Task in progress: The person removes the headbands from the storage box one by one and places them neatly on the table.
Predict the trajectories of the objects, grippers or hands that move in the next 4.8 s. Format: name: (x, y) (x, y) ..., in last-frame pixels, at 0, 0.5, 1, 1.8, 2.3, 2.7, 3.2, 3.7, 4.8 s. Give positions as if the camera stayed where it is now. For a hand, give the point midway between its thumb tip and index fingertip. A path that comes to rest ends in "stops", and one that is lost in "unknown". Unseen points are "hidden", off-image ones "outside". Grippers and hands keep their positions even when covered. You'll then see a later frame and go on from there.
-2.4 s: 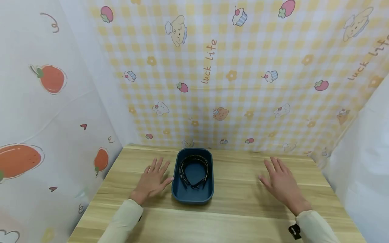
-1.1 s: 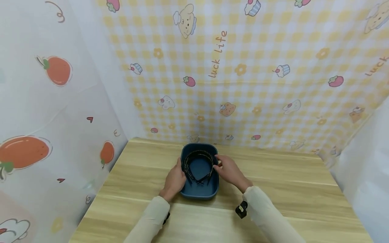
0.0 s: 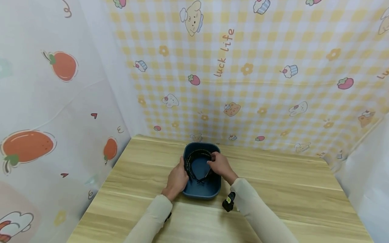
black ridged headband: hidden (198, 163) (199, 161) (204, 157) (221, 153) (234, 155) (239, 160) (237, 167) (235, 167)
right hand: (207, 158) (205, 161) (209, 159) (216, 154) (235, 152) (246, 155) (252, 162) (249, 166) (247, 165)

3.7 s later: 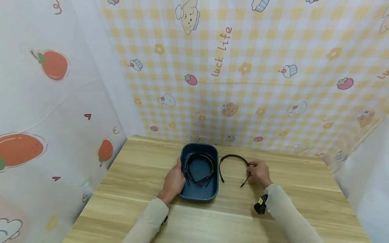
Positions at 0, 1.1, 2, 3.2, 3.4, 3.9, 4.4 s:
right hand: (248, 167) (246, 166) (226, 158) (206, 163) (206, 162) (210, 157) (207, 158)

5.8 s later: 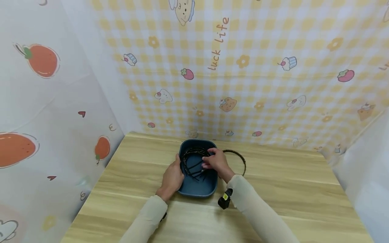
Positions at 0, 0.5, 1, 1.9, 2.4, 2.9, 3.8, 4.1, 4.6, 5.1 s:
smooth black headband: (196, 160) (199, 157) (207, 152) (232, 154) (244, 156) (255, 159) (261, 163) stops
right hand: (203, 154) (206, 152) (216, 151) (243, 153) (256, 156) (268, 160) (273, 164) stops

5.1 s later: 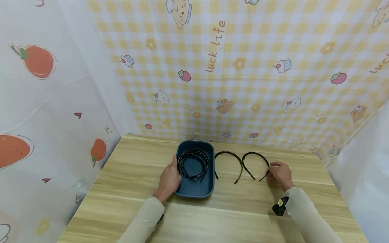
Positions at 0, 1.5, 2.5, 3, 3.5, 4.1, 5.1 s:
thin black toothed headband: hidden hidden hidden hidden (193, 163) (193, 162) (195, 154)
right hand: (269, 167) (219, 158) (199, 161) (199, 162) (199, 159) (198, 162) (205, 154)

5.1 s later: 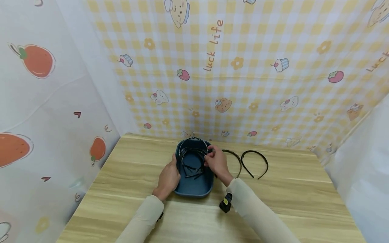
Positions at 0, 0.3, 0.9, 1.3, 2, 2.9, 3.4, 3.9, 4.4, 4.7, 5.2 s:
thin black toothed headband: (194, 153) (194, 152) (193, 149) (206, 150) (234, 154) (264, 159) (278, 163) (284, 166) (284, 168) stops
right hand: (204, 153) (204, 152) (205, 149) (217, 149) (246, 153) (277, 161) (291, 167) (297, 169) stops

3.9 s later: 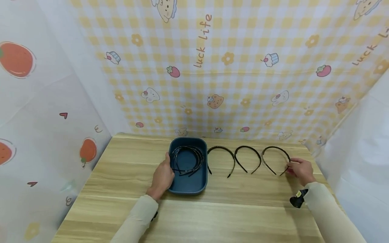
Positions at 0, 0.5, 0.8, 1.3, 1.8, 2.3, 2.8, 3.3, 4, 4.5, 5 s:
right hand: (289, 163) (289, 165) (289, 165) (290, 166) (273, 156) (229, 153) (202, 161) (185, 167) (188, 165) stops

